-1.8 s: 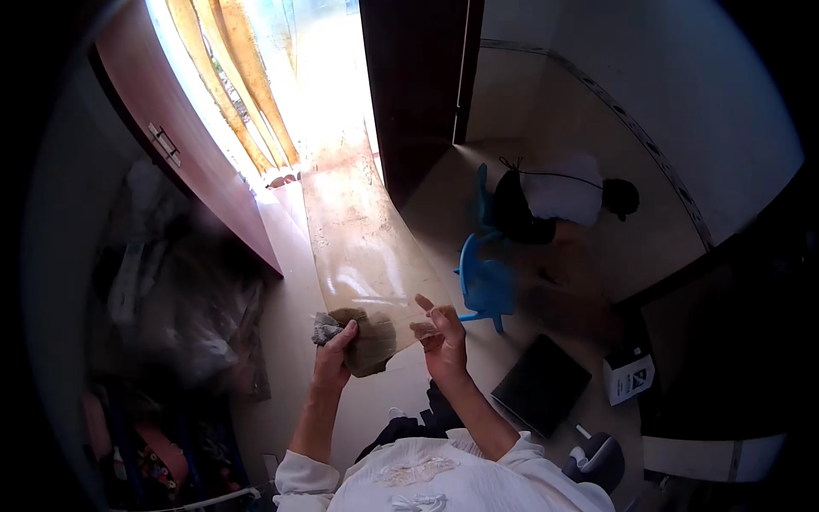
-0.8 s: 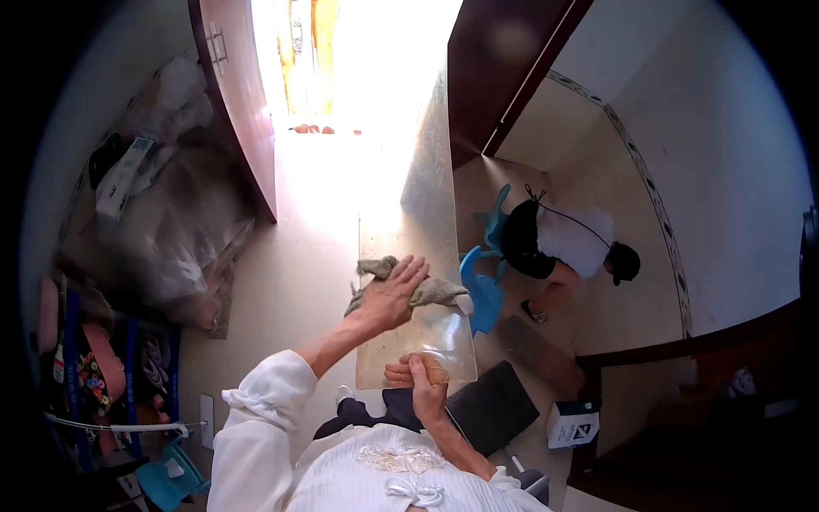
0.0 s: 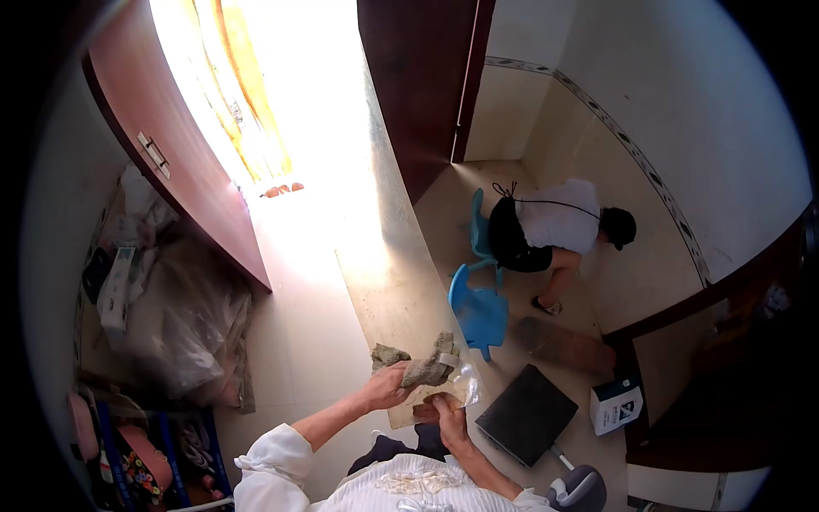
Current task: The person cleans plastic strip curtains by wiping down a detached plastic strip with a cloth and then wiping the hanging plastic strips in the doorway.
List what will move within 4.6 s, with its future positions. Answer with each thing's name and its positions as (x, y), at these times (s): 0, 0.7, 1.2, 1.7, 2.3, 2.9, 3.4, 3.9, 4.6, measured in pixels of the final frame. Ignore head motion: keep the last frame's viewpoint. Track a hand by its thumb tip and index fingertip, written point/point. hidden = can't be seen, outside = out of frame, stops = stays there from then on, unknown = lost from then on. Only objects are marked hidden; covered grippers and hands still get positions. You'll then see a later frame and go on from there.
olive green cloth: (422, 364) (185, 383) (276, 379) (378, 268) (415, 349) (394, 328) (346, 415) (383, 412) (409, 460)
clear yellowish plastic curtain strip: (371, 218) (343, 228) (338, 259) (378, 226) (383, 214) (345, 224) (348, 276) (301, 284) (339, 282)
left hand: (412, 380)/(421, 368) (191, 416)/(181, 383) (288, 403)/(305, 383) (394, 277)/(394, 255) (424, 369)/(432, 341) (399, 369)/(403, 364) (315, 426)/(333, 421) (334, 365)/(369, 373) (372, 411)/(413, 425)
right hand: (436, 393)/(427, 395) (408, 369)/(399, 373) (379, 395)/(370, 398) (410, 417)/(397, 423) (440, 406)/(430, 409) (398, 417)/(387, 423) (403, 448)/(389, 450) (389, 475)/(377, 478) (415, 472)/(400, 474)

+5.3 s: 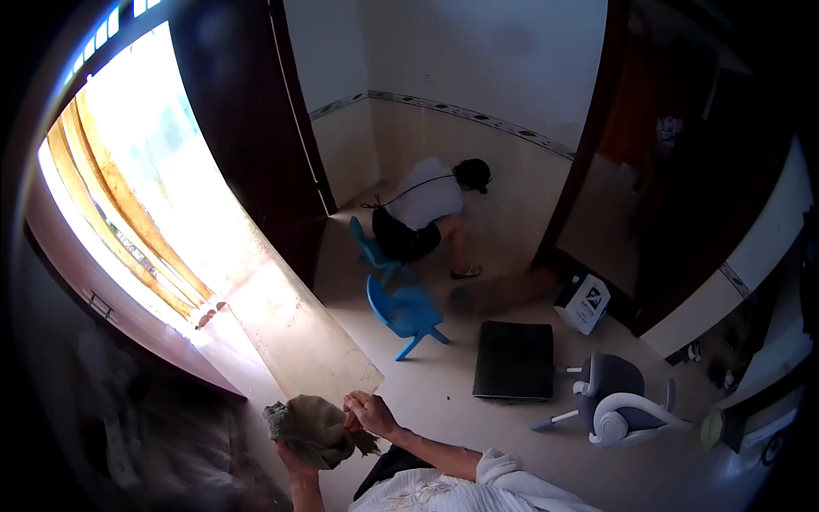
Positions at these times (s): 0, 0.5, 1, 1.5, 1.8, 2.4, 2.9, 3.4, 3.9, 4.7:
olive green cloth: (315, 430) (317, 407) (303, 406) (291, 405) (292, 389) (304, 386) (314, 383) (327, 392) (315, 391) (307, 388)
clear yellowish plastic curtain strip: (256, 288) (239, 276) (220, 261) (215, 261) (219, 263) (225, 265) (230, 267) (260, 288) (250, 304) (233, 277)
left hand: (280, 427)/(296, 408) (292, 397)/(303, 386) (278, 395)/(282, 388) (212, 425)/(214, 416) (251, 402)/(255, 395) (307, 398)/(314, 393) (294, 375)/(304, 367) (312, 386)/(315, 378) (302, 387)/(306, 379) (297, 372)/(301, 367)
right hand: (348, 398)/(347, 411) (372, 367)/(374, 371) (304, 383)/(301, 373) (286, 343)/(277, 329) (302, 299)/(292, 286) (348, 217)/(334, 203) (370, 273)/(376, 264) (350, 313)/(360, 311) (307, 325)/(318, 328) (301, 339)/(313, 342)

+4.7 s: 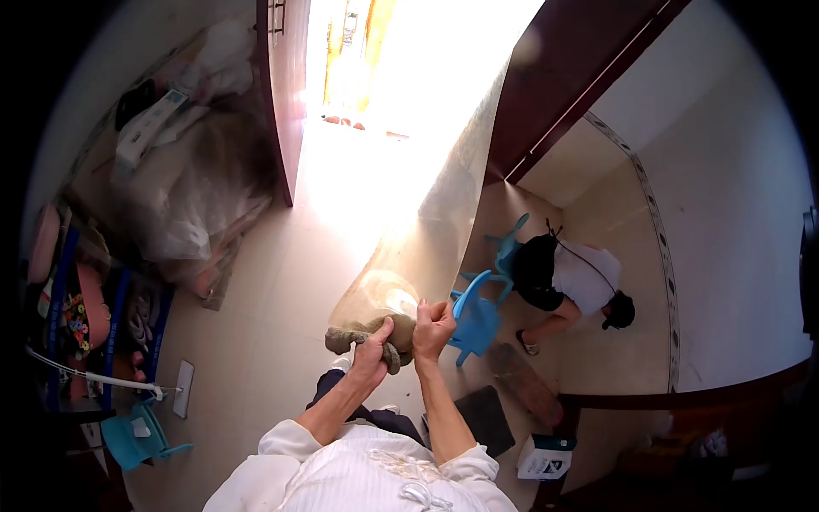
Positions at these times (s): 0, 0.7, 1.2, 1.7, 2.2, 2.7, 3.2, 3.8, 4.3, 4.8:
olive green cloth: (376, 339) (341, 307) (442, 233) (406, 340) (432, 248) (477, 350) (497, 383) (440, 417) (469, 371) (438, 423)
clear yellowish plastic curtain strip: (442, 173) (468, 200) (473, 187) (483, 182) (469, 203) (498, 210) (507, 198) (499, 268) (497, 300) (471, 303)
left hand: (387, 320)/(392, 315) (365, 365)/(380, 342) (480, 247)/(473, 231) (416, 362)/(417, 355) (433, 244)/(450, 237) (482, 313)/(503, 326) (474, 345)/(495, 356) (413, 398)/(450, 392) (448, 348)/(486, 342) (427, 404)/(435, 401)
right hand: (425, 301)/(432, 318) (457, 333)/(462, 326) (422, 377)/(425, 357) (454, 376)/(454, 366) (461, 389)/(453, 394) (467, 399)/(464, 414) (462, 407)/(459, 418) (476, 372)/(471, 389) (483, 411)/(483, 428) (480, 397)/(480, 414)

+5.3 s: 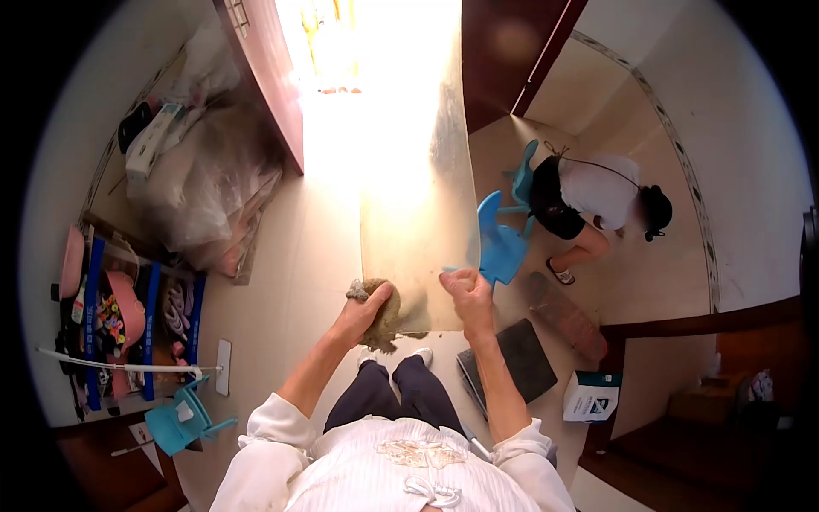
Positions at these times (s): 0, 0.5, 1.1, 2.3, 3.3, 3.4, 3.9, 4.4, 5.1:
olive green cloth: (377, 311) (335, 350) (310, 291) (313, 289) (246, 299) (247, 304) (304, 306) (267, 301) (313, 276)
clear yellowish plastic curtain strip: (412, 160) (422, 113) (379, 102) (314, 148) (312, 179) (306, 180) (319, 168) (327, 166) (311, 122)
left hand: (389, 284)/(393, 293) (303, 324)/(329, 316) (333, 273)/(347, 273) (302, 295)/(324, 276) (258, 287)/(264, 284) (261, 290)/(268, 295) (316, 309)/(328, 296) (257, 276)/(268, 273) (344, 328)/(361, 305)
right hand: (443, 275)/(453, 280) (387, 260)/(384, 260) (339, 295)/(335, 291) (350, 255)/(346, 254) (344, 293)/(346, 294) (344, 288)/(346, 290) (325, 291)/(327, 292) (348, 307)/(349, 309) (343, 295)/(340, 295)

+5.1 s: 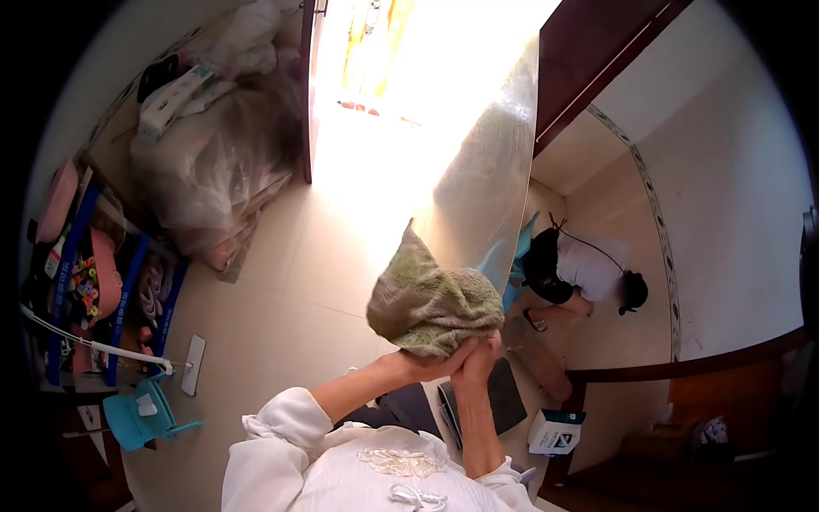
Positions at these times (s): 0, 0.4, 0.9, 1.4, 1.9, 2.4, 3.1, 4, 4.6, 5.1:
olive green cloth: (430, 300) (415, 279) (407, 269) (404, 367) (432, 361) (452, 314) (521, 283) (455, 372) (475, 197) (475, 210)
clear yellowish plastic curtain strip: (480, 166) (498, 202) (479, 184) (474, 200) (504, 226) (530, 197) (531, 197) (533, 214) (534, 191) (531, 202)
left hand: (468, 348)/(472, 330) (401, 238)/(434, 251) (427, 258)/(426, 262) (415, 333)/(417, 344) (448, 342)/(447, 356) (503, 341)/(507, 321) (515, 240)/(536, 267) (473, 354)/(477, 353) (498, 167)/(492, 170) (502, 188)/(485, 191)
right hand: (477, 320)/(473, 320) (509, 339)/(503, 343) (480, 337)/(477, 344) (492, 333)/(487, 331) (495, 341)/(487, 327) (506, 334)/(497, 326) (502, 346)/(488, 344) (506, 357)/(491, 362) (493, 370)/(479, 377) (486, 366)/(473, 373)

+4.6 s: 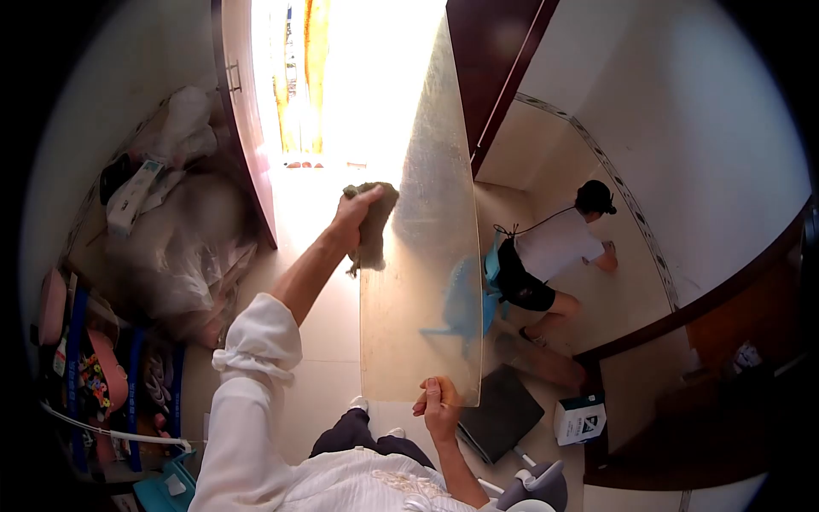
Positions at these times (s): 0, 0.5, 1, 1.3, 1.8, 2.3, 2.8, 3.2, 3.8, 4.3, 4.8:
olive green cloth: (372, 224) (380, 235) (395, 379) (388, 416) (437, 347) (394, 242) (377, 162) (396, 210) (415, 352) (389, 341) (375, 157)
clear yellowish plastic curtain strip: (422, 198) (429, 209) (436, 219) (430, 222) (439, 236) (452, 211) (432, 187) (439, 196) (458, 219) (452, 216) (434, 190)
left hand: (382, 190)/(383, 194) (395, 207)/(386, 215) (408, 351)/(404, 354) (391, 388)/(392, 389) (491, 388)/(491, 368) (401, 221)/(399, 219) (390, 127)/(379, 142) (396, 164)/(395, 176) (421, 327)/(423, 331) (403, 320)/(404, 320) (396, 126)/(393, 138)
right hand: (432, 379)/(423, 389) (429, 377)/(420, 386) (453, 378)/(444, 388) (460, 358)/(451, 369) (459, 366)/(454, 361) (458, 375)/(445, 391) (434, 391)/(421, 404) (440, 394)/(428, 409) (476, 388)/(467, 405) (476, 374)/(466, 391) (454, 388)/(443, 408)

